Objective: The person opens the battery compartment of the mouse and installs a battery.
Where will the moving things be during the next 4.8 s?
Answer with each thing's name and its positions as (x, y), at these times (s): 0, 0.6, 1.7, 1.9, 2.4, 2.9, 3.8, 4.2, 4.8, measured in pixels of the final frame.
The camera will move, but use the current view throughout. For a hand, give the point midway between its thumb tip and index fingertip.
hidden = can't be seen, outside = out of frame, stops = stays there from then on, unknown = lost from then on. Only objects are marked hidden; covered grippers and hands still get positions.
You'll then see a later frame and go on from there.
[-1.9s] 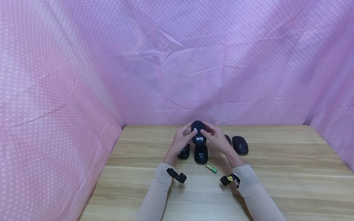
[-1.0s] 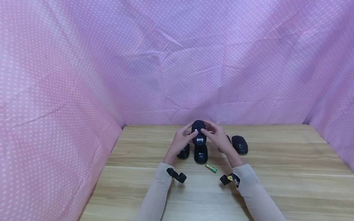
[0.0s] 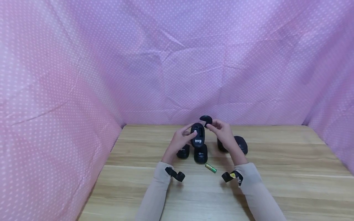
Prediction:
black battery cover: (207, 119) (211, 132) (216, 156) (216, 158) stops
right hand: (206, 125) (213, 138) (219, 158) (219, 159) (219, 159) (219, 159) (210, 168) (210, 171) (209, 171)

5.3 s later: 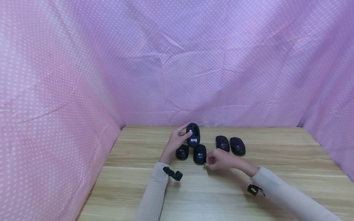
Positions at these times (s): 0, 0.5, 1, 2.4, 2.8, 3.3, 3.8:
green and gold AA battery: (207, 165) (205, 157) (205, 142) (202, 130) stops
right hand: (209, 168) (204, 158) (202, 140) (201, 131) stops

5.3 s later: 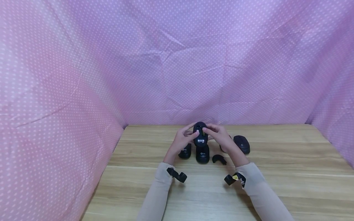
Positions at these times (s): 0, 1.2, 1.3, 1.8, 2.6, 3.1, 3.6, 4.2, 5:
right hand: (202, 127) (203, 129) (203, 129) (203, 129) (203, 129) (203, 130) (203, 132) (208, 141) (220, 158)

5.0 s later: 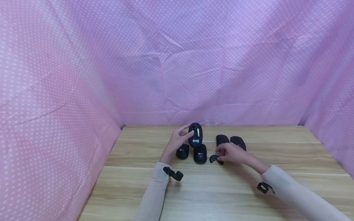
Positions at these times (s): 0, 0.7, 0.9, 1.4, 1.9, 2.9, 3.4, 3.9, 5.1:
black battery cover: (216, 158) (215, 158) (215, 160) (216, 161) (215, 163) (209, 142) (205, 130) (202, 125) (199, 124)
right hand: (217, 157) (216, 161) (217, 161) (218, 163) (217, 165) (208, 144) (205, 134) (202, 129) (200, 127)

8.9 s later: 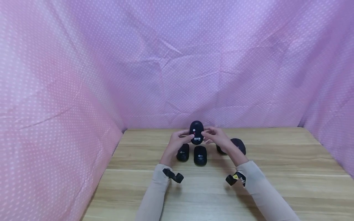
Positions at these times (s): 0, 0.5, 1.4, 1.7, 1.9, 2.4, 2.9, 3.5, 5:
gray and black computer mouse: (196, 133) (194, 131) (188, 134) (184, 136) (181, 138) (175, 140) (169, 143) (167, 147) (165, 151)
left hand: (192, 134) (189, 132) (185, 136) (182, 138) (179, 139) (172, 142) (167, 146) (163, 150) (162, 154)
right hand: (201, 132) (198, 132) (190, 136) (187, 138) (183, 140) (176, 142) (171, 146) (167, 149) (167, 153)

